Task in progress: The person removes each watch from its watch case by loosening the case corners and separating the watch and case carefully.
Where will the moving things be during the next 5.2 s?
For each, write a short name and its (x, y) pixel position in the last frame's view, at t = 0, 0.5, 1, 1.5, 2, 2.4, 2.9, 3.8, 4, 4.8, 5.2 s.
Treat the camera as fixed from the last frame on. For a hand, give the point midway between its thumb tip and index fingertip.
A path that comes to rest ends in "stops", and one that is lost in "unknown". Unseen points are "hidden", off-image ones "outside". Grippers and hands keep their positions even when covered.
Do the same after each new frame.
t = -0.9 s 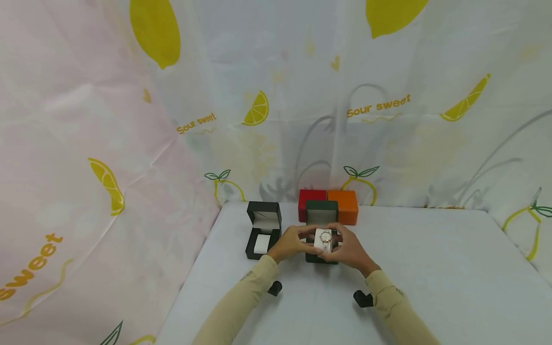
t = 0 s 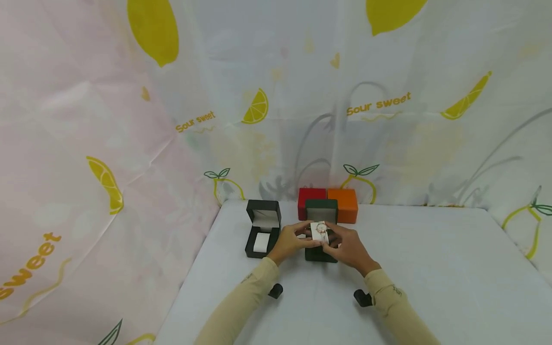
rose-gold watch on white cushion: (319, 232) (321, 231) (318, 230) (323, 235) (326, 241) (317, 233) (318, 229) stops
right hand: (318, 234) (318, 233) (316, 233) (316, 237) (319, 246) (318, 237) (318, 232) stops

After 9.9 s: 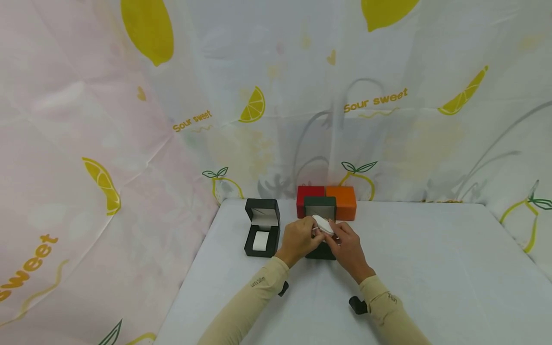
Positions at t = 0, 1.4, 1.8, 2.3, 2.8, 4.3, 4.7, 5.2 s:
rose-gold watch on white cushion: (323, 225) (329, 227) (329, 232) (326, 236) stops
left hand: (313, 229) (321, 231) (319, 228) (321, 235) (321, 236) (322, 237) stops

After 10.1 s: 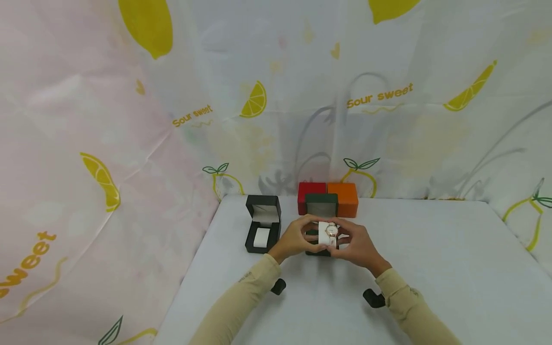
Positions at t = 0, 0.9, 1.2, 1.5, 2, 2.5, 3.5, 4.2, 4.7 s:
left hand: (322, 236) (318, 235) (320, 226) (321, 225) (316, 223) (322, 227) stops
right hand: (322, 236) (320, 233) (326, 224) stops

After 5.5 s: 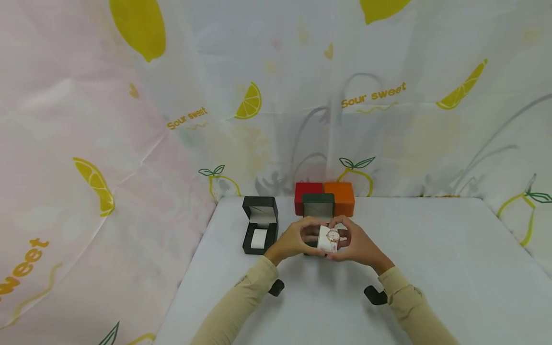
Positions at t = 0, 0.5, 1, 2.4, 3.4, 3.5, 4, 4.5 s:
right hand: (325, 243) (325, 248) (324, 241) (322, 238) (325, 238) (324, 238) (322, 238) (321, 254)

